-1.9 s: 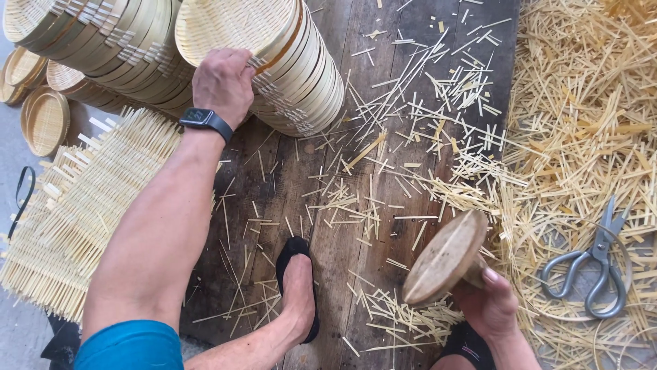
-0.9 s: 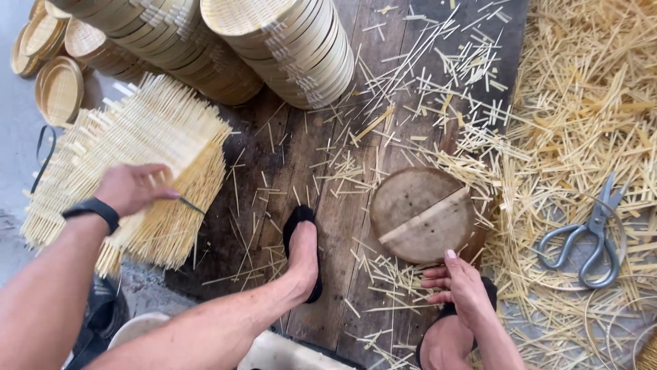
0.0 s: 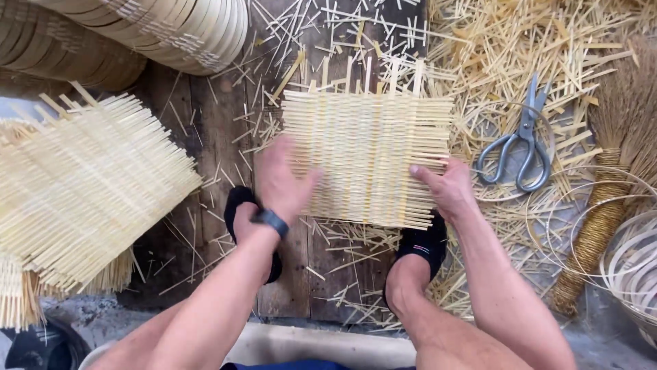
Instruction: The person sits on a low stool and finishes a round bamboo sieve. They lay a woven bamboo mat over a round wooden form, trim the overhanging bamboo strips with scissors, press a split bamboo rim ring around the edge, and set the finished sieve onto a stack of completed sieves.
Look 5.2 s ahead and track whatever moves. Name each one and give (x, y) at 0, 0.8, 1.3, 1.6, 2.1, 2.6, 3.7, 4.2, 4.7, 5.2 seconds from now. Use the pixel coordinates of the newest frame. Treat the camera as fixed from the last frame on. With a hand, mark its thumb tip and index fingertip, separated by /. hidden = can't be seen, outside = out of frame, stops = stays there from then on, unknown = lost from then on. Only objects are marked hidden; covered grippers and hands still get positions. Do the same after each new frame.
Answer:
woven bamboo mat: (366, 156) (370, 160) (370, 160) (370, 160) (370, 160) (370, 160) (370, 160) (358, 132) (365, 137) (367, 131)
split bamboo rim ring: (503, 151) (530, 163) (569, 155) (404, 161) (390, 156) (369, 149) (371, 148) (364, 141) (371, 145) (375, 134)
left hand: (319, 173)/(292, 141) (287, 158)/(249, 137) (403, 117)/(423, 114) (304, 115)/(331, 124) (312, 120)/(327, 131) (320, 145)/(319, 128) (325, 154)/(321, 148) (370, 98)/(370, 87) (368, 105)/(371, 94) (369, 104)/(369, 102)
right hand: (409, 174)/(412, 162) (524, 200)/(520, 203) (525, 243)/(523, 226) (499, 189)/(520, 159) (489, 121)/(461, 135) (426, 152)/(432, 149) (432, 147)/(437, 144) (340, 203)/(344, 153) (355, 193)/(347, 158) (349, 194)/(344, 166)

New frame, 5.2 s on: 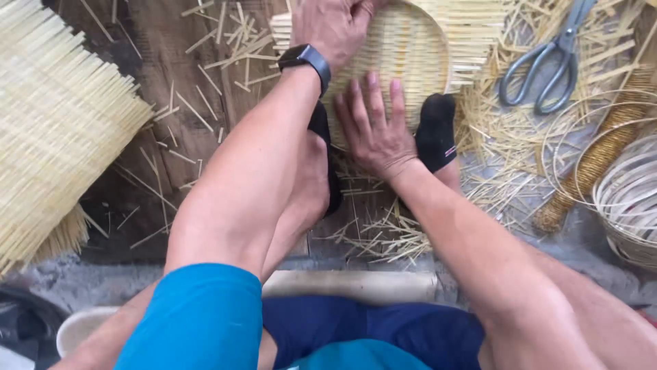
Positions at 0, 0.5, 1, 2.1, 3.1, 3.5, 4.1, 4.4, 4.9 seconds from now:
round wooden form with handle: hidden hidden hidden (378, 76) (388, 82) (390, 84) (382, 92) (385, 91) (388, 100)
woven bamboo mat: (388, 62) (393, 104) (424, 73) (437, 67) (420, 80) (422, 80) (414, 71) (420, 67) (420, 69)
split bamboo rim ring: (388, 64) (386, 108) (386, 57) (378, 82) (384, 85) (385, 85) (379, 92) (381, 91) (384, 99)
large gray metal scissors: (560, 49) (560, 49) (560, 49) (546, 73) (446, 89) (453, 77) (452, 83) (447, 83) (516, 119)
left hand: (377, 17)/(374, 14) (394, 17)/(395, 19) (409, 15)/outside (397, 106)/(396, 44) (410, 116)/(375, 36) (398, 129)/(387, 40) (384, 110)/(368, 41) (389, 102)/(381, 28) (397, 113)/(360, 41)
right hand: (347, 143)/(341, 107) (421, 26)/(420, 25) outside (513, 114)/(515, 110) (459, 102)/(487, 101) (473, 90)/(494, 83) (459, 102)/(494, 96) (475, 91)/(485, 95) (486, 131)/(501, 136)

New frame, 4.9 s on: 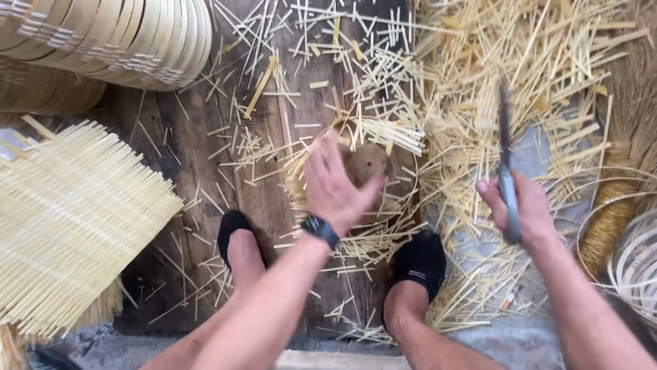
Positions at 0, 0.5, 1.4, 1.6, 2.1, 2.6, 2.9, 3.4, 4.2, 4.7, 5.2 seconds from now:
round wooden form with handle: (364, 170) (347, 168) (353, 147) (360, 162) (362, 163) (367, 168) (368, 172) (367, 165) (366, 162) (361, 157) (364, 167)
woven bamboo mat: (356, 164) (336, 162) (346, 140) (355, 157) (353, 159) (357, 165) (355, 168) (359, 158) hidden hidden hidden
split bamboo rim ring: (361, 170) (342, 168) (351, 147) (358, 163) (359, 163) (363, 168) (361, 172) (363, 164) (362, 161) (359, 159) (363, 166)
large gray metal scissors: (506, 170) (439, 158) (438, 115) (440, 137) (451, 180) (436, 151) (435, 146) (427, 130) (434, 134) (445, 137) (438, 132)
left hand: (378, 178)/(329, 126) (355, 194)/(341, 139) (303, 138)/(298, 141) (304, 155)/(299, 151) (365, 184)/(352, 141) (365, 190)/(359, 142) (346, 193)/(373, 153) (392, 185)/(338, 126) (374, 189)/(342, 130) (359, 185)/(361, 126) (347, 189)/(385, 145)
right hand: (472, 187)/(493, 189) (419, 179)/(437, 191) (405, 150)/(432, 131) (408, 169)/(428, 157) (443, 195)/(482, 184) (430, 159)/(467, 149) (443, 160)/(474, 149) (442, 140)/(462, 131) (445, 137)/(468, 132) (465, 143)/(478, 140) (446, 152)/(475, 128)

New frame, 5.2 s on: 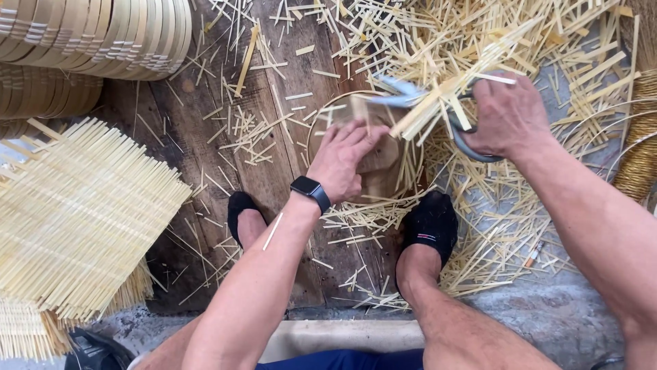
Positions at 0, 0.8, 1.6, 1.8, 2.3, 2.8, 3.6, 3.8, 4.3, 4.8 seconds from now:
round wooden form with handle: (364, 149) (376, 155) (378, 160) (381, 162) (363, 147) (386, 152) (458, 151) (383, 151) (393, 150) (373, 126)
woven bamboo mat: hidden hidden hidden hidden hidden (376, 144) (307, 98) (165, 26) outside hidden
split bamboo rim ring: (363, 148) (376, 154) (378, 160) (381, 162) (363, 147) (381, 151) (307, 98) (165, 26) outside hidden
large gray metal scissors: (441, 105) (519, 97) stops
left hand: (350, 173)/(384, 124) (383, 91)/(374, 92) (333, 151)/(325, 148) (330, 161)/(328, 160) (333, 188)/(333, 179) (340, 170)/(345, 143) (328, 163)/(333, 143) (190, 115)/(210, 107) outside (162, 184)/(83, 124)
right hand: (455, 125)/(485, 95) (423, 145)/(432, 136) (428, 163)/(431, 162) (437, 167)/(430, 159) (416, 173)/(421, 170) (382, 194)/(399, 159) (467, 185)/(450, 157) (406, 176)/(376, 151) (460, 164)/(421, 159) (400, 165)/(383, 164)

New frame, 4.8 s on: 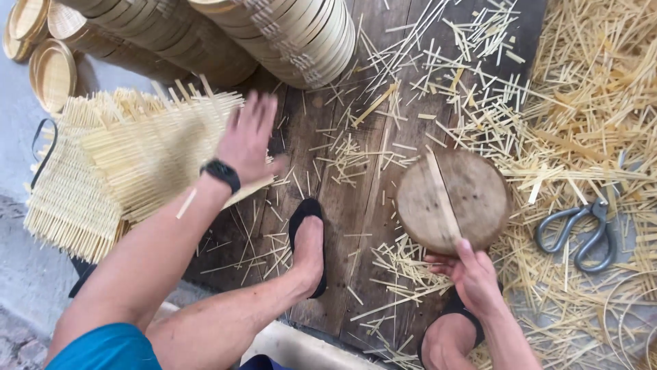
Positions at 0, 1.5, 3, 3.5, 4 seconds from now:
woven bamboo mat: (174, 149) (429, 205) (458, 207) stops
split bamboo rim ring: (637, 324) (637, 324) (504, 202) (479, 200) (479, 198)
left hand: (282, 162)/(271, 96) (385, 192)/(379, 181) (443, 150)/(442, 141) (408, 155)/(411, 168) (418, 145)/(431, 165)
right hand: (464, 239)/(446, 234) (495, 232)/(497, 224) (643, 188)/(597, 205) (577, 196)/(546, 220) (573, 199)/(540, 205)

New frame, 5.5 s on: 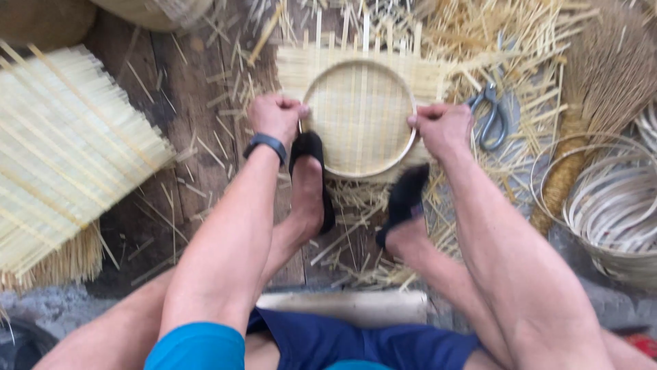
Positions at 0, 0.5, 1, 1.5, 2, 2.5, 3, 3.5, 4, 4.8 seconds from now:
round wooden form with handle: hidden hidden hidden hidden hidden hidden (336, 123) (339, 106) (341, 108) (348, 130)
large gray metal scissors: (489, 103) (489, 103) (489, 103) (489, 103) (489, 103) (489, 103) (464, 119) (500, 201) (499, 113) (466, 114)
woven bamboo mat: (359, 108) (355, 107) (352, 89) (363, 101) (361, 101) (369, 122) (365, 116) (389, 74) (396, 71) (373, 109)
split bamboo rim ring: (358, 117) (356, 121) (363, 109) (358, 126) (353, 121) (355, 128) (342, 126) (346, 104) (349, 104) (351, 127)
left hand: (306, 112)/(298, 107) (346, 70)/(344, 53) (357, 53)/(356, 55) (357, 59)/(356, 65) (346, 54)/(335, 80) (351, 91)/(334, 87) (348, 173)/(344, 150) (366, 135)/(359, 100) (367, 139)/(363, 96) (361, 170)/(367, 142)
right hand: (413, 115)/(420, 107) (331, 162)/(338, 116) (331, 178)/(327, 140) (378, 70)/(376, 78) (390, 72)/(387, 107) (455, 72)/(456, 82) (445, 151)/(470, 141) (500, 235)/(519, 230) (511, 127)/(513, 125) (436, 160)/(439, 147)

